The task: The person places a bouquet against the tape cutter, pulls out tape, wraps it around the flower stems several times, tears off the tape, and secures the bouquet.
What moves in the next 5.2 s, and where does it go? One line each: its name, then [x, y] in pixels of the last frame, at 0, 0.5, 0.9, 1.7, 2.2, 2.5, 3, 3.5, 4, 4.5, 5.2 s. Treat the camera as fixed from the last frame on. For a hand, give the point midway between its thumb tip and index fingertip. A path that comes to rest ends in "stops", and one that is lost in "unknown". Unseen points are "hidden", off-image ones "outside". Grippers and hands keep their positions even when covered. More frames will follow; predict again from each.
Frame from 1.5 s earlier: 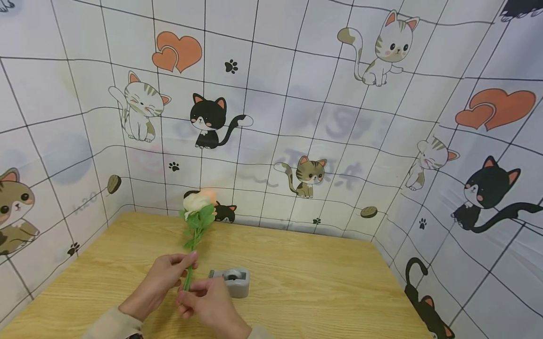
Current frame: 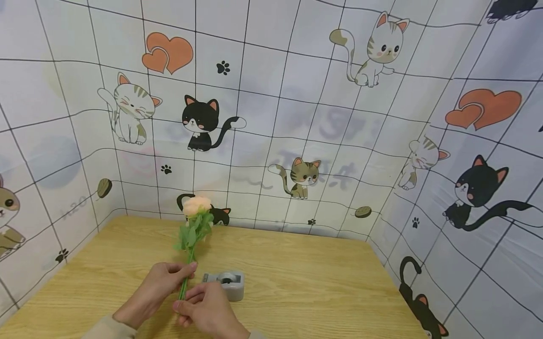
bouquet of peach and white roses: [193, 238] [199, 237] [200, 237] [200, 239] [200, 240] [204, 241] [205, 247] [206, 247] [205, 247] [205, 249] [208, 251]
left hand: [198, 270] [201, 268] [201, 268] [200, 269] [199, 272] [200, 272] [201, 273] [201, 274] [204, 277] stops
right hand: [179, 303] [181, 302] [182, 303] [186, 304] [186, 307] [184, 306] [187, 305] [185, 305] [187, 310] [188, 309] [225, 279]

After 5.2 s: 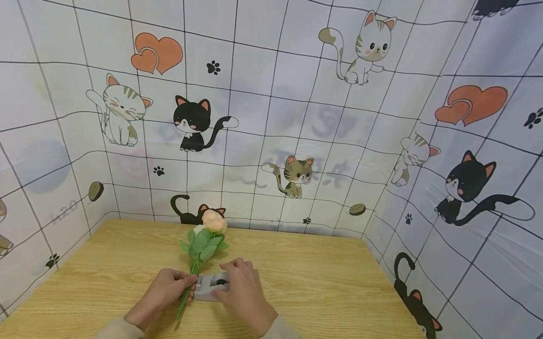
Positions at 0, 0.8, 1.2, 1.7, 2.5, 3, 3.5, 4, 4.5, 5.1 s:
bouquet of peach and white roses: [201, 252] [203, 251] [203, 252] [199, 254] [211, 233] [217, 218] [220, 215] [230, 214] [233, 213] [228, 213]
left hand: [199, 281] [199, 282] [199, 282] [194, 283] [209, 265] [220, 263] [230, 260] [237, 262] [241, 258] [240, 263]
right hand: [218, 280] [223, 283] [224, 284] [223, 283] [222, 279] [218, 287] [218, 294] [223, 294] [228, 294] [228, 296]

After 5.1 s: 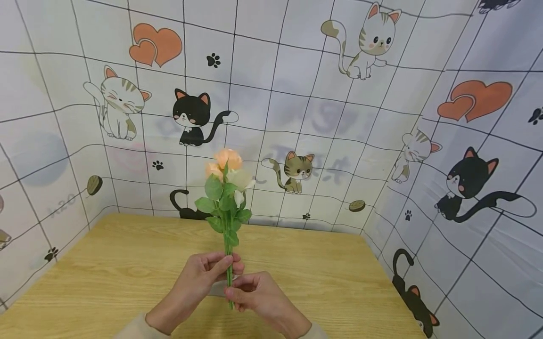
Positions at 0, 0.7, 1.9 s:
bouquet of peach and white roses: [228, 209] [227, 209] [240, 220]
right hand: [227, 291] [229, 286] [246, 287]

